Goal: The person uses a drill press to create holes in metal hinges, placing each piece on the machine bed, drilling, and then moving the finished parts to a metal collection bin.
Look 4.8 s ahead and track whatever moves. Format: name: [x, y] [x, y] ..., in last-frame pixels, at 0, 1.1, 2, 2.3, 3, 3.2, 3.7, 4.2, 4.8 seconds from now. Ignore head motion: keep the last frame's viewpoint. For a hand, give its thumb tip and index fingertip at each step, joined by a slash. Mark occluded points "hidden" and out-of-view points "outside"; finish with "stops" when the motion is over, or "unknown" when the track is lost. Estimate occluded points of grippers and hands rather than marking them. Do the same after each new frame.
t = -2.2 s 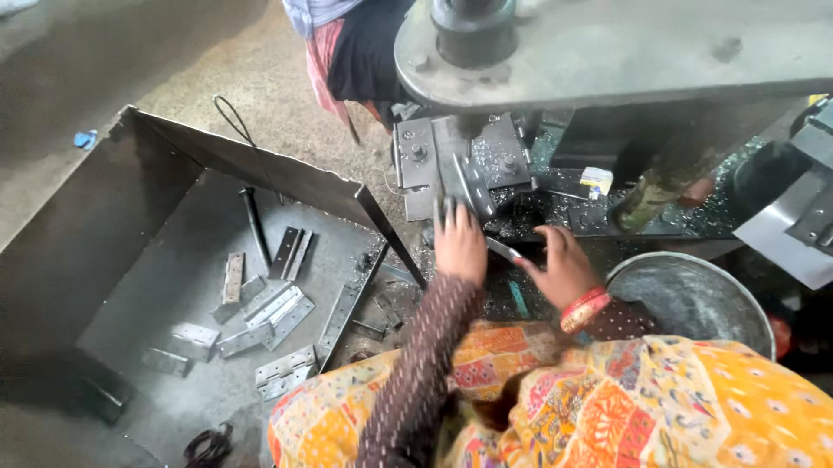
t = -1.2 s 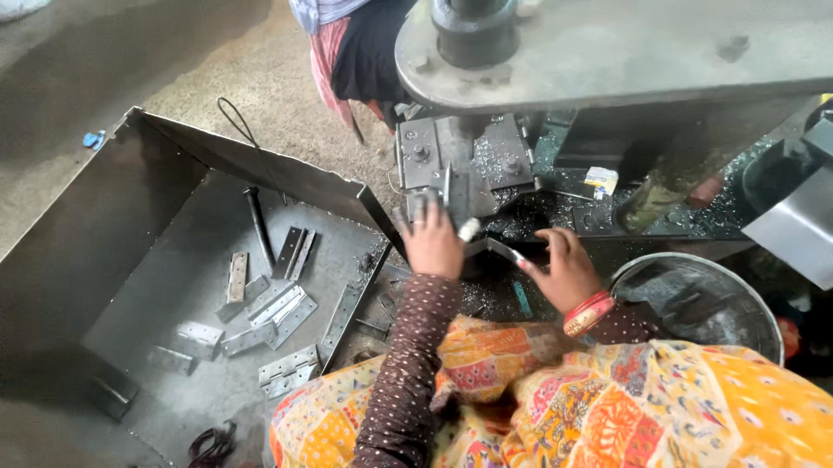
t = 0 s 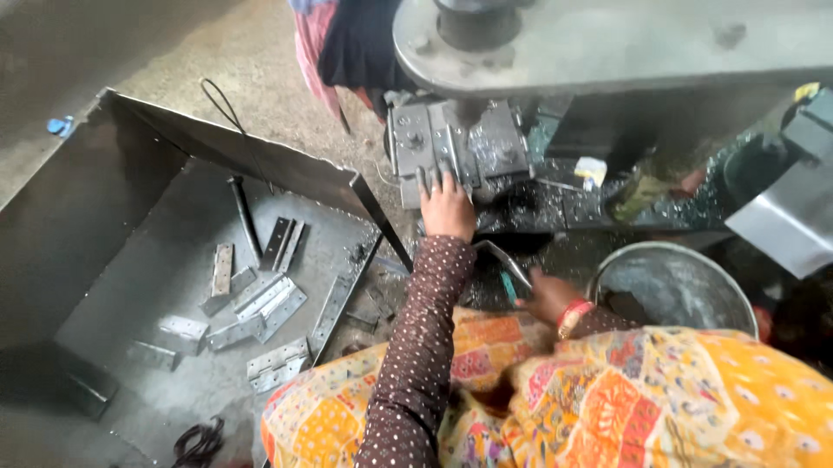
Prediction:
steel butt hinge: [450, 153] [441, 128] [450, 130] stops
steel butt hinge: [279, 364] [279, 364] [279, 364] [279, 364] [298, 333] [309, 317] [457, 182] [468, 197] [458, 176]
left hand: [460, 197]/[452, 182] [449, 188]/[449, 181] [258, 373]/[259, 339] [268, 372]/[235, 350] [290, 324]/[275, 312] [311, 314]/[311, 304] [470, 217]/[471, 190] [476, 232]/[466, 219] [464, 213]/[458, 202]
right hand: [519, 300]/[535, 282] [520, 298]/[539, 287] [524, 268]/[541, 250] [525, 268]/[542, 250] [525, 277]/[537, 250] [526, 281]/[536, 253] [515, 282]/[525, 254] [512, 288]/[532, 264] [520, 298]/[532, 280]

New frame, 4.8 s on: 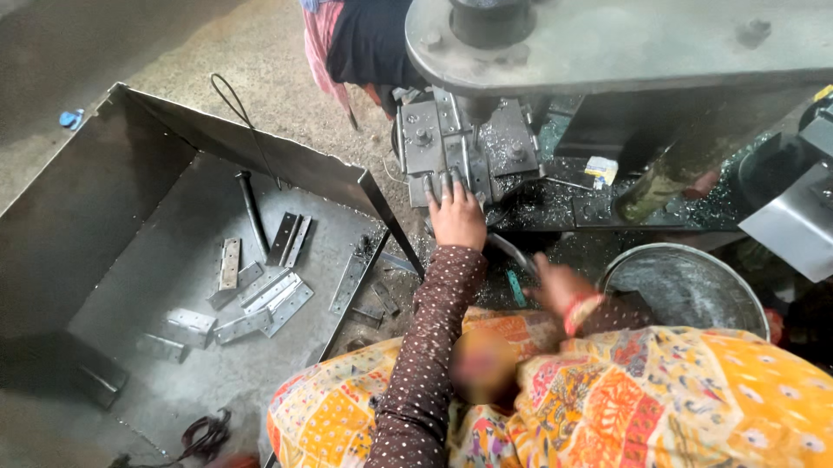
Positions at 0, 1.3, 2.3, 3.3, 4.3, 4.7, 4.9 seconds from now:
steel butt hinge: [465, 164] [457, 143] [473, 183] [441, 185] [463, 157] [464, 171] [465, 161]
bent metal lever handle: [514, 254] [516, 274] [506, 239] [511, 252] [514, 255] stops
left hand: [470, 203]/[464, 192] [468, 184]/[461, 174] [470, 224]/[466, 210] [459, 225]/[440, 189] [474, 203]/[465, 185] [474, 215]/[464, 195] [473, 211]/[463, 191]
right hand: [526, 288]/[539, 270] [525, 300]/[539, 283] [516, 247]/[539, 213] [518, 264]/[537, 230] [526, 289]/[537, 261] [527, 291]/[537, 270] [527, 292]/[538, 276]

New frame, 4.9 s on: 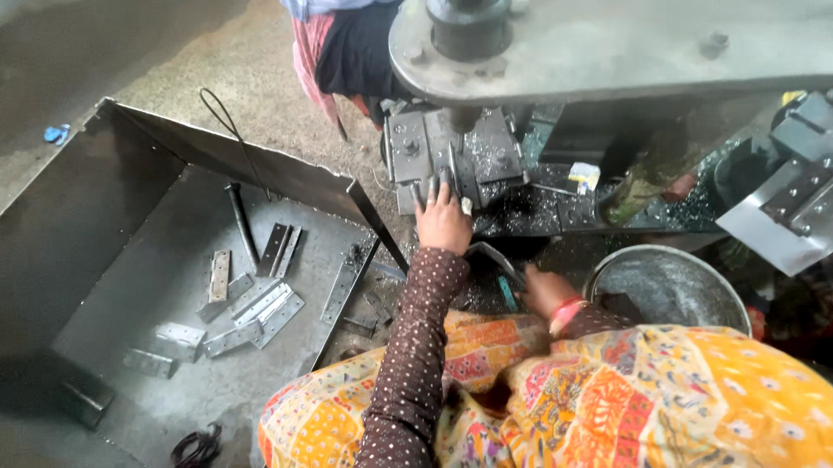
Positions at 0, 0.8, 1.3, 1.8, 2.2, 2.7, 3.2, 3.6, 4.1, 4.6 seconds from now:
steel butt hinge: [453, 166] [455, 166] [444, 168] [441, 151] [436, 134] stops
steel butt hinge: [259, 300] [259, 300] [259, 300] [259, 300] [259, 300] [259, 300] [259, 300] [259, 300] [304, 289] [339, 198]
bent metal lever handle: [502, 263] [506, 266] [505, 278] [502, 274] [501, 258] [506, 259] [522, 257] [501, 247] [511, 243] [494, 251]
left hand: [462, 215]/[452, 196] [461, 218]/[455, 203] [451, 207]/[445, 188] [452, 189]/[446, 177] [443, 175]/[440, 170] [445, 176]/[446, 178] [370, 230]/[359, 214] [269, 317]/[237, 307] [303, 291]/[301, 283] [355, 214]/[349, 197]
right hand: [517, 294]/[528, 277] [517, 297]/[530, 289] [513, 310]/[527, 302] [513, 300]/[525, 295] [509, 288]/[526, 273] [512, 292]/[532, 277] [531, 280]/[547, 258] [519, 258]/[528, 231] [526, 256]/[540, 233] [506, 266]/[518, 241]

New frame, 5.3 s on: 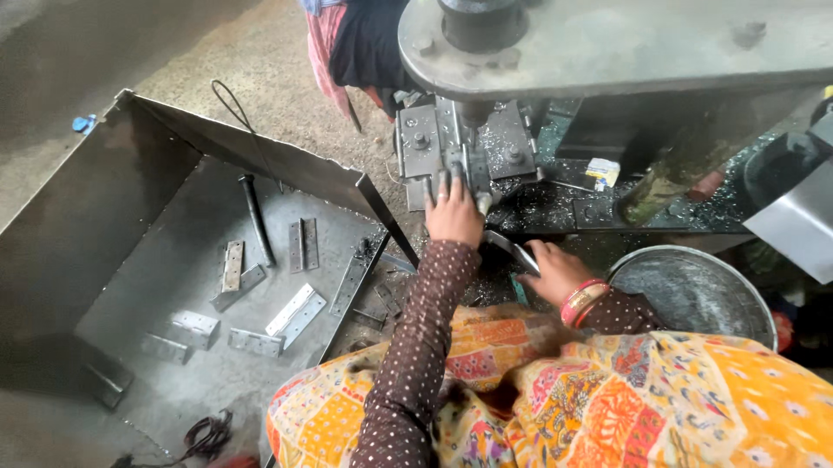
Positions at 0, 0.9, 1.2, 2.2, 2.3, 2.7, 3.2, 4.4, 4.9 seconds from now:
steel butt hinge: [465, 169] [463, 138] [465, 144] [457, 130] [459, 132] [479, 190] [421, 190] [472, 162] [465, 149]
bent metal lever handle: [513, 250] [521, 258] [519, 246] [520, 264] [520, 254] [509, 245] [509, 248] [518, 264] [520, 267]
left hand: [481, 196]/[464, 179] [472, 177]/[463, 158] [474, 181]/[467, 164] [460, 163]/[457, 156] [463, 178]/[461, 168] [470, 223]/[469, 219] [465, 182]/[462, 169] [475, 202]/[464, 182] [468, 196]/[461, 184]
right hand: [518, 276]/[529, 245] [531, 289]/[543, 282] [528, 282]/[545, 261] [522, 291]/[542, 274] [523, 269]/[546, 247] [524, 248]/[551, 218] [523, 251]/[547, 222] [525, 302]/[542, 269] [526, 302]/[542, 291]

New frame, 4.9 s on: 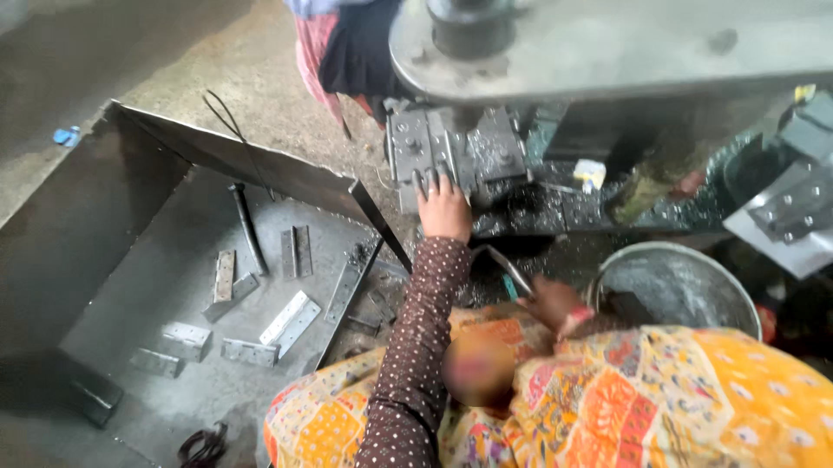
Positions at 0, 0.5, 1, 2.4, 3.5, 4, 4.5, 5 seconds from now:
steel butt hinge: [450, 156] [441, 149] [431, 128] [423, 131] stops
steel butt hinge: [290, 322] [290, 322] [290, 322] [286, 314] [276, 352] [308, 281] [442, 182] [435, 183]
bent metal lever handle: [510, 269] [507, 275] [508, 263] [521, 241] [497, 244] [487, 245] [502, 255] [498, 276]
left hand: [457, 201]/[450, 189] [453, 190]/[448, 177] [446, 167]/[441, 159] [304, 301]/[269, 302] [305, 312]/[299, 300] [356, 280]/[353, 262] [456, 213]/[448, 192] [446, 214]/[442, 199]
right hand: [517, 303]/[533, 292] [518, 301]/[532, 290] [520, 289]/[537, 283] [532, 270]/[550, 252] unknown

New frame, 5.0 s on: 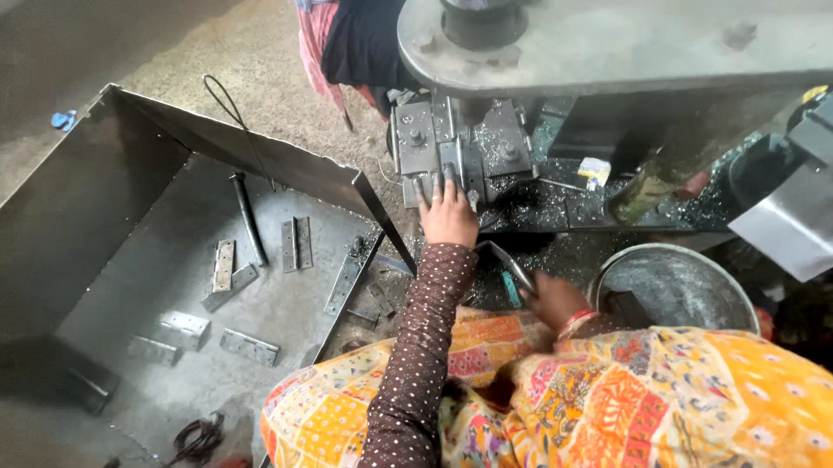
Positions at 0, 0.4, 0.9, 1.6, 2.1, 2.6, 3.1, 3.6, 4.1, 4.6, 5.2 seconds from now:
steel butt hinge: [459, 166] [461, 162] [458, 156] [468, 169] [458, 145] [456, 137] [437, 152] [452, 134] [444, 143] [449, 137] [481, 182]
bent metal lever handle: [512, 265] [508, 239] [509, 246] [514, 242] [516, 262] [514, 271] [502, 275] [496, 259] [493, 246] [505, 268] [517, 241]
left hand: [462, 202]/[457, 186] [469, 191]/[458, 181] [463, 190]/[456, 181] [481, 206]/[470, 207] [461, 186]/[455, 187] [464, 180]/[458, 170] [440, 182]/[435, 179] [433, 165]/[426, 156] [434, 178]/[428, 176] [440, 159]/[435, 154] [457, 210]/[456, 197]
right hand: [522, 290]/[535, 284] [517, 272]/[534, 256] [522, 282]/[537, 262] [513, 271]/[535, 256] [526, 293]/[540, 281] [521, 297]/[537, 286] [509, 301]/[526, 287] [501, 288]/[516, 274] [495, 282]/[514, 261] [513, 296]/[529, 287] [514, 252]/[535, 217]

